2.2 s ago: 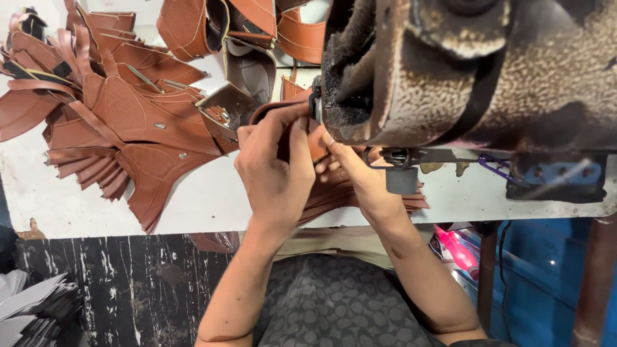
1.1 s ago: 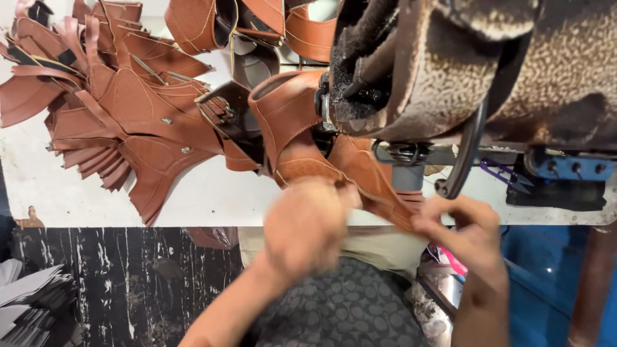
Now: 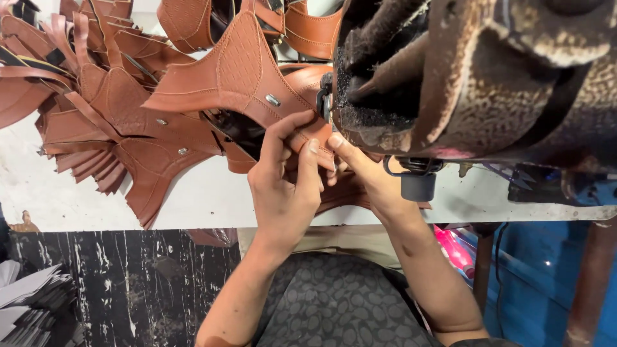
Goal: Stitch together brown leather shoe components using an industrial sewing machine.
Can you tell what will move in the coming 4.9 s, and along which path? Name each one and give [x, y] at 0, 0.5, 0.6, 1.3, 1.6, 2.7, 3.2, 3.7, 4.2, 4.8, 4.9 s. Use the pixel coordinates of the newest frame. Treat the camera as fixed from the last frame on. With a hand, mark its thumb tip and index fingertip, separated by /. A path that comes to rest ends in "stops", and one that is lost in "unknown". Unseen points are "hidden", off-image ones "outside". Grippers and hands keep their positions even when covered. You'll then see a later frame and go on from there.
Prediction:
brown leather shoe upper: [243, 82] [260, 40] [258, 36] [267, 2] [300, 83] [331, 124] [318, 85] [335, 71] stops
brown leather shoe upper: [342, 191] [342, 191] [342, 191] [342, 191] [342, 191] [342, 191] [366, 186] [269, 327] [257, 96] [279, 48] [279, 42]
left hand: [315, 143]/[311, 118] [319, 110]/[325, 85] [323, 99]/[328, 78] [183, 35]/outside [329, 235]/[332, 184] [323, 104]/[322, 103] [326, 76]/[327, 70] [396, 307]/[385, 278] [319, 142]/[318, 118] [318, 111]/[326, 91] [319, 107]/[327, 88]
right hand: [337, 140]/[334, 145] [344, 137]/[332, 128] [346, 138]/[332, 127] [359, 167]/[354, 158] [333, 225]/[346, 188] [350, 141]/[339, 136] [393, 191]/[406, 159] [405, 270]/[379, 253] [351, 144]/[344, 150] [346, 140]/[335, 139] [345, 139]/[334, 139]

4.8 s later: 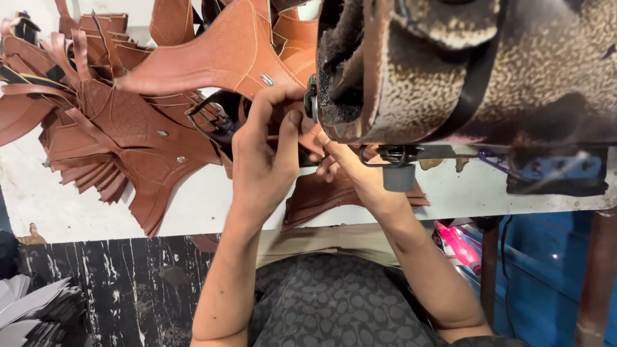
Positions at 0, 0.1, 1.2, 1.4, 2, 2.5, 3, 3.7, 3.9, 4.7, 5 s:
brown leather shoe upper: [231, 58] [232, 53] [219, 8] [222, 54] [290, 127] [290, 129] [297, 124] [293, 73] [291, 92] stops
brown leather shoe upper: [323, 195] [323, 195] [323, 195] [323, 195] [323, 195] [323, 195] [323, 195] [323, 195] [345, 189] [197, 117] [213, 96]
left hand: [294, 113]/[300, 94] [294, 109]/[300, 91] [135, 38]/[136, 28] [200, 163]/[196, 147] [298, 143]/[296, 133] [298, 136]/[298, 129] [298, 128]/[299, 121] [291, 70]/[296, 69] [287, 110]/[286, 94] [300, 165]/[289, 133] [301, 152]/[294, 122]
right hand: [327, 139]/[317, 139] [326, 139]/[317, 139] [349, 160]/[338, 154] [302, 217]/[309, 166] [322, 157]/[311, 158] [328, 144]/[319, 134] [325, 142]/[320, 126] [367, 178]/[373, 154] [381, 202]/[393, 171] [330, 159]/[321, 158] [325, 148]/[324, 145]

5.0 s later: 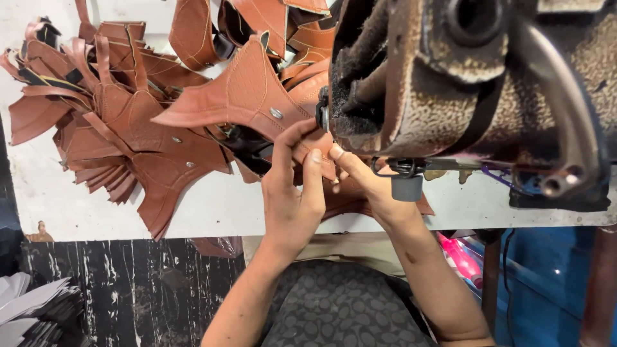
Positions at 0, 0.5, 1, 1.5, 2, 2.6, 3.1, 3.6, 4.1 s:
brown leather shoe upper: [246, 94] [267, 54] [253, 5] [251, 35] [279, 109] [292, 119] [288, 95] [260, 39] [260, 39]
brown leather shoe upper: [347, 195] [347, 195] [347, 195] [347, 195] [347, 195] [347, 195] [347, 195] [363, 190] [230, 117]
left hand: [315, 154]/[310, 125] [315, 118]/[316, 97] [312, 74]/[302, 39] [194, 102]/[186, 66] [322, 164]/[309, 151] [306, 136]/[311, 128] [307, 94]/[316, 89] [347, 232]/[344, 212] [306, 168]/[298, 131]
right hand: [338, 151]/[337, 149] [341, 148]/[336, 134] [356, 143]/[350, 145] [342, 190]/[338, 178] [329, 176]/[324, 176] [335, 149]/[323, 146] [372, 163]/[362, 156] [414, 220]/[421, 213] [345, 164]/[338, 164]

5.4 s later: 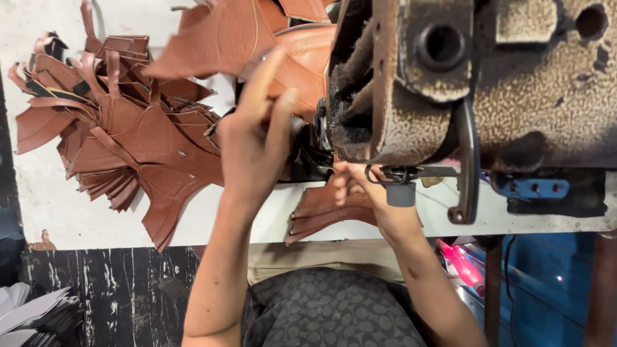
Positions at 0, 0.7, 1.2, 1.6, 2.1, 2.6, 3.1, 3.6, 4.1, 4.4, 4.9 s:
brown leather shoe upper: [236, 40] [256, 114] [258, 119] [260, 132] [282, 146] [287, 133] [295, 109] [276, 138] stops
brown leather shoe upper: [328, 205] [328, 205] [328, 205] [328, 205] [328, 205] [328, 205] [328, 205] [350, 211] [232, 141] [239, 123] [266, 71]
left hand: [280, 92]/[271, 47] [304, 209]/[297, 175] [300, 207]/[304, 183] [299, 189]/[293, 173] [297, 164]/[303, 155] [295, 153]/[302, 142] [303, 121]/[313, 116] [334, 247]/[346, 233] [303, 176]/[302, 157] [305, 163]/[303, 141] [316, 123]/[319, 110]
right hand: [354, 167]/[340, 166] [316, 214]/[317, 198] [318, 222]/[327, 171] [348, 188]/[352, 170] [332, 174]/[324, 171] [327, 160]/[327, 151] [372, 184]/[364, 178] [401, 234]/[405, 221] [343, 174]/[334, 180] [335, 170]/[332, 173] [349, 168]/[339, 154]

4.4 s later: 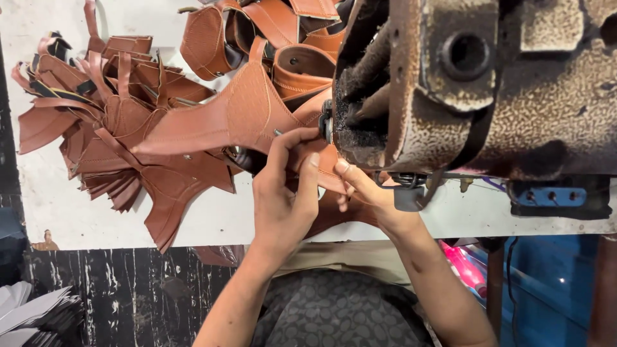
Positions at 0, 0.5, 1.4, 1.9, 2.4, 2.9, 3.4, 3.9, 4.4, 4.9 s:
brown leather shoe upper: [246, 114] [272, 58] [254, 60] [283, 124] [302, 144] [303, 138] [309, 100] [314, 104] stops
brown leather shoe upper: [337, 212] [337, 212] [337, 212] [337, 212] [337, 212] [337, 212] [337, 212] [356, 207] [246, 122] [253, 89]
left hand: [313, 157]/[311, 134] [325, 115]/[329, 101] [193, 95]/[186, 56] [342, 222]/[345, 196] [321, 170]/[328, 158] [317, 153]/[321, 142] [324, 106]/[329, 108] [347, 244]/[339, 230] [315, 184]/[308, 151] [312, 152]/[315, 129]
right hand: [343, 165]/[339, 168] [358, 162]/[348, 148] [360, 185]/[356, 181] [328, 215]/[322, 192] [344, 168]/[332, 167] [342, 163]/[335, 153] [369, 184]/[364, 170] [388, 238]/[394, 215] [352, 179]/[338, 174] [343, 165]/[336, 158]

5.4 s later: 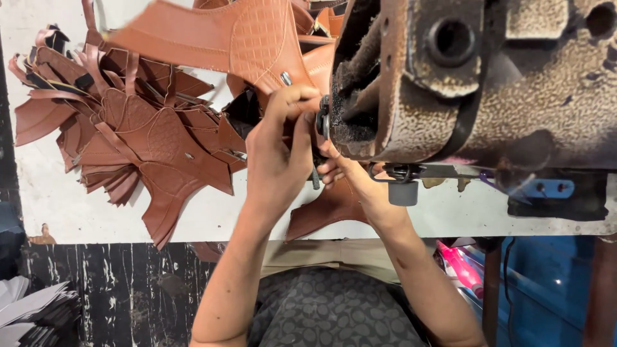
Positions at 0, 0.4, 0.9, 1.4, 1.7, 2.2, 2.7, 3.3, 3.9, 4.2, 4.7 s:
brown leather shoe upper: [251, 43] [218, 31] [258, 63] [272, 132] [290, 141] [300, 163] [314, 137] [308, 105] stops
brown leather shoe upper: [333, 205] [333, 205] [333, 205] [333, 205] [333, 205] [333, 205] [333, 205] [357, 205] [239, 136] [240, 108] [244, 86]
left hand: [309, 111]/[313, 93] [289, 90]/[282, 49] [203, 115]/[214, 79] [323, 211]/[297, 194] [307, 179]/[315, 154] [291, 164]/[303, 144] [302, 135]/[314, 114] [312, 188]/[311, 166] [308, 163]/[303, 138] [305, 147]/[304, 125] [306, 131]/[309, 108]
right hand: [340, 152]/[329, 143] [346, 164]/[334, 163] [298, 193]/[302, 191] [320, 183]/[345, 158] [310, 193]/[309, 187] [334, 155]/[323, 164] [339, 155]/[326, 154] [386, 232]/[401, 207] [356, 160]/[347, 161] [338, 157]/[333, 163] [338, 151]/[327, 154]

